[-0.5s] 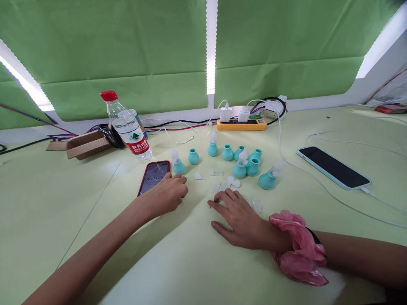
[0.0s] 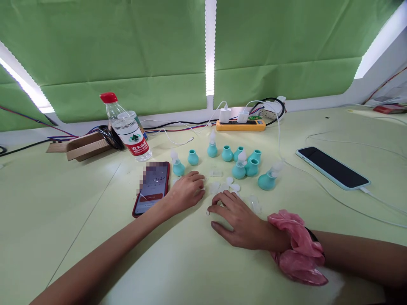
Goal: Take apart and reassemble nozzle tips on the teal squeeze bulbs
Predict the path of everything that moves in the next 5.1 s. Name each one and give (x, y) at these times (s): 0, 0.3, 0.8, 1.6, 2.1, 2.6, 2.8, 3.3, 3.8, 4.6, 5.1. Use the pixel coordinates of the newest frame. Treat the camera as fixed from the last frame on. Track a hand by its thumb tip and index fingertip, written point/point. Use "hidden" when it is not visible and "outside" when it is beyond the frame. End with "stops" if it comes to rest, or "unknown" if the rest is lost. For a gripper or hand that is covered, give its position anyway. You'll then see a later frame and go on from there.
clear plastic nozzle: (215, 188) (215, 190) (216, 193) (216, 193) (217, 194) (218, 201) (217, 201) (215, 196) (214, 194) (197, 185) (205, 196)
teal squeeze bulb: (193, 158) (193, 158) (193, 158) (193, 158) (193, 158) (193, 158) (193, 158) (193, 158) (193, 158) (189, 158) (226, 186)
left hand: (202, 190)/(203, 192) (203, 191)/(207, 190) (211, 195)/(211, 193) (211, 198)/(211, 198) (213, 201)/(217, 200) (218, 200)/(228, 206) (220, 202)/(228, 210) (219, 201)/(224, 204) (217, 199)/(220, 189) (199, 192)/(199, 179) (204, 204)/(208, 189)
right hand: (214, 222)/(209, 213) (215, 203)/(210, 185) (218, 201)/(217, 195) (218, 201)/(218, 193) (218, 203)/(219, 195) (219, 212)/(220, 198) (219, 211)/(216, 190) (219, 211)/(216, 185) (232, 195)/(231, 193) (191, 159)/(188, 155) (222, 191)/(218, 184)

